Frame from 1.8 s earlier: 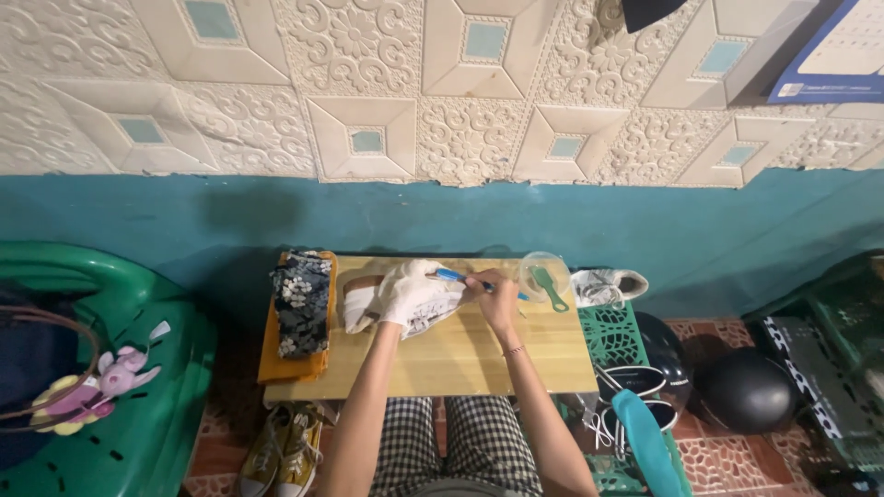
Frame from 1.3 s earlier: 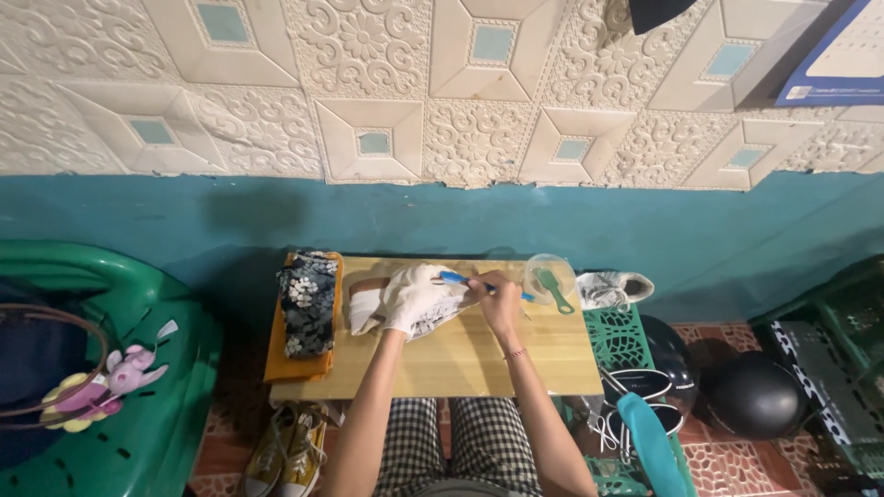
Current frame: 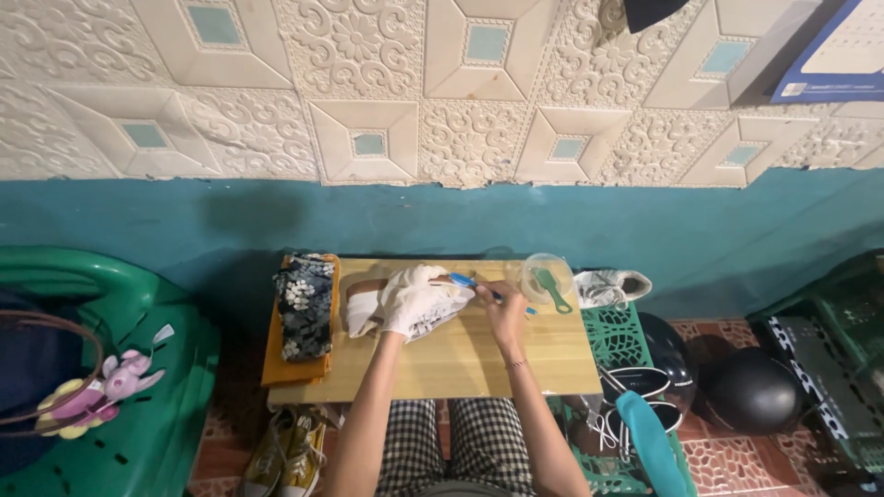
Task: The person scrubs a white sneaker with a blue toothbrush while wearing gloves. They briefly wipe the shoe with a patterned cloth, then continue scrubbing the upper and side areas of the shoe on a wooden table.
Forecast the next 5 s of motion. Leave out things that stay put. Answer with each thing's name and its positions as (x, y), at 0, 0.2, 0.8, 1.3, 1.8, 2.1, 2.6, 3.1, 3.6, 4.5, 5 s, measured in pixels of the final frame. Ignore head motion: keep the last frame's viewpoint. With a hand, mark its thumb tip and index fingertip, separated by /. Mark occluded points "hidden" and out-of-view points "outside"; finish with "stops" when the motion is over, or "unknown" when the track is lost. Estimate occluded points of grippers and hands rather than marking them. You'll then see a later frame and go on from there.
blue toothbrush: (492, 294) (492, 296) (497, 301) (502, 302) (504, 304) (490, 293) (489, 291) (483, 289) (482, 287) (472, 276) (456, 278)
left hand: (458, 292)/(452, 275) (457, 292)/(451, 276) (453, 289)/(444, 270) (448, 286)/(442, 266) (444, 280)/(439, 266) (448, 280)/(444, 263) (449, 285)/(444, 266) (447, 290)/(442, 269) (448, 293)/(443, 272) (396, 297)/(364, 280) (418, 306)/(369, 285)
right hand: (478, 287)/(477, 283) (479, 286)/(478, 283) (486, 293)/(486, 290) (492, 293)/(491, 291) (494, 294)/(492, 292) (478, 284)/(477, 280) (476, 282)/(474, 281) (470, 281)/(466, 279) (466, 281)/(464, 280) (454, 278)/(452, 277) (439, 284)/(437, 284)

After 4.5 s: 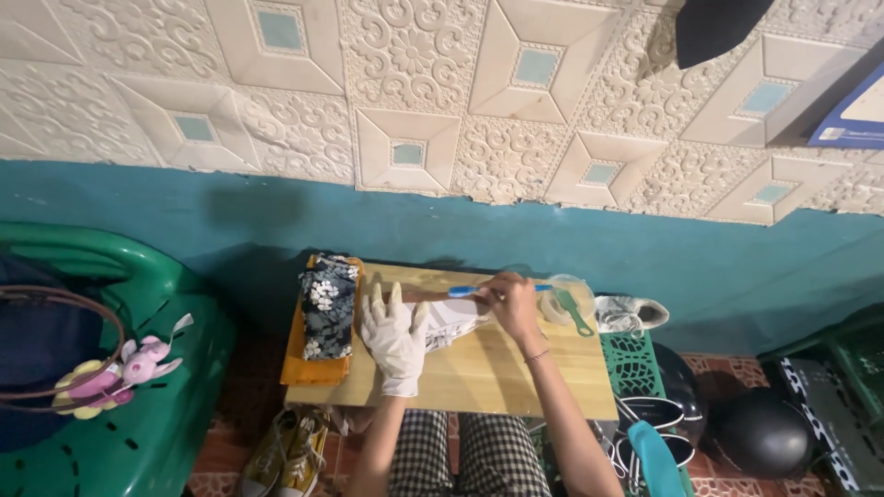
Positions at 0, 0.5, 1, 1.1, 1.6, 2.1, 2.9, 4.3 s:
blue toothbrush: (499, 290) (484, 290) (481, 293) (490, 292) (476, 292) (463, 290) (451, 292) (456, 288)
left hand: (425, 303)/(395, 284) (445, 314)/(398, 290) (446, 315)/(401, 290) (446, 313)/(400, 288) (445, 316)/(396, 287) (443, 315)/(395, 288) (441, 314)/(396, 289) (427, 310)/(390, 290)
right hand: (481, 290)/(478, 289) (466, 295)/(464, 294) (460, 298)/(460, 298) (470, 295)/(471, 295) (458, 296)/(457, 297) (446, 292)/(446, 294) (435, 296)/(434, 298) (437, 295)/(439, 295)

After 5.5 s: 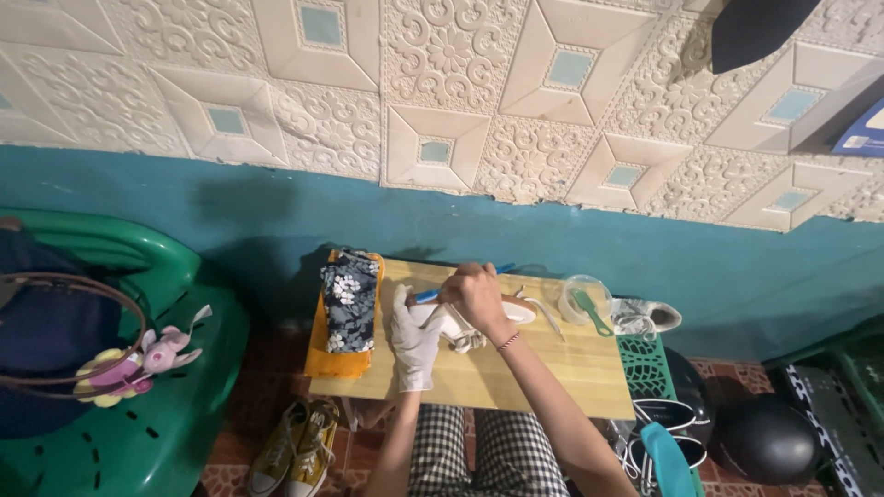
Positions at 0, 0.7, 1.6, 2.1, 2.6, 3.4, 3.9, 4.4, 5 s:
blue toothbrush: (463, 283) (464, 282) (475, 282) (480, 283) (506, 283) (497, 285) (497, 284) (528, 283) (537, 286)
left hand: (446, 311)/(404, 284) (447, 306)/(406, 286) (452, 305)/(424, 283) stops
right hand: (440, 295)/(446, 295) (444, 293)/(445, 290) (459, 291)/(458, 287) (462, 291)/(463, 290) (486, 287)/(487, 288) (477, 293)/(478, 288) (476, 290)/(476, 286) (507, 290)/(508, 286) (519, 290)/(515, 289)

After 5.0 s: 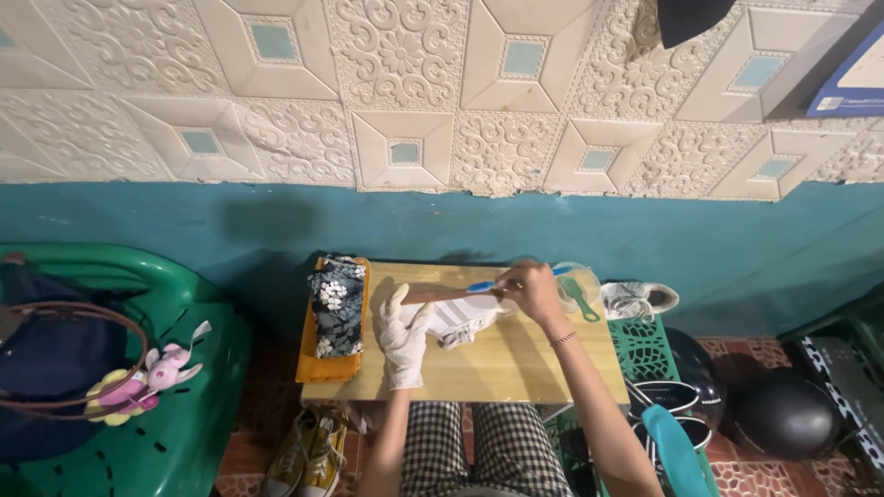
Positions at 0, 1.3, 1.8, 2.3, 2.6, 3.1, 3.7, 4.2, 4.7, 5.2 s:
blue toothbrush: (518, 279) (517, 282) (527, 285) (502, 281) (508, 280) (498, 282) (475, 284) (463, 283) (476, 282) (443, 284)
right hand: (500, 284)/(496, 283) (500, 283)/(495, 281) (510, 284)/(506, 282) (485, 287)/(482, 285) (490, 284)/(486, 283) (484, 286)/(480, 285) (458, 293)/(457, 291) (446, 291)/(444, 288) (460, 292)/(460, 291) (428, 296)/(428, 295)

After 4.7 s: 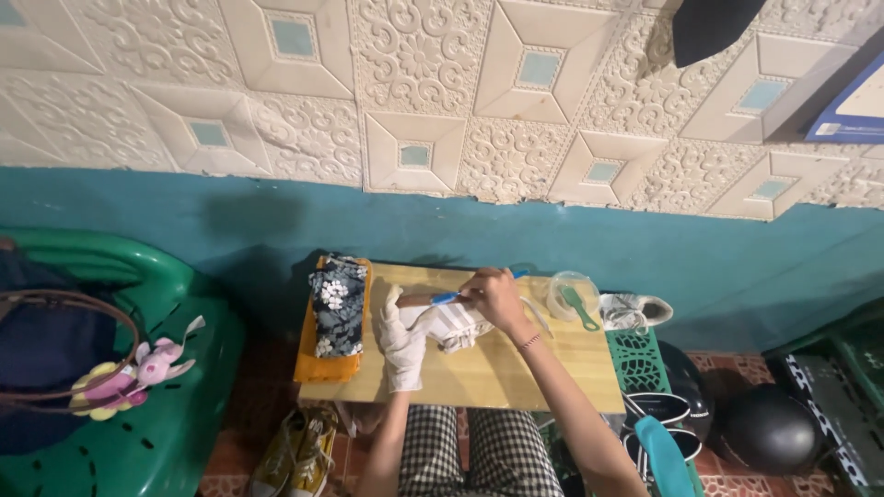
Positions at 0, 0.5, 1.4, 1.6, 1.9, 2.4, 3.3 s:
blue toothbrush: (478, 286) (445, 286) (475, 286) (513, 284) (497, 288) (514, 282) (524, 279)
left hand: (437, 307)/(399, 287) (436, 309)/(399, 290) (436, 307)/(405, 286) (436, 308)/(418, 286) (447, 314)/(446, 285) (488, 308)/(463, 295) (459, 297)/(467, 282)
right hand: (461, 295)/(462, 294) (429, 297)/(429, 297) (458, 293)/(459, 291) (493, 290)/(492, 287) (483, 290)/(481, 290) (495, 283)/(492, 281) (502, 286)/(503, 284)

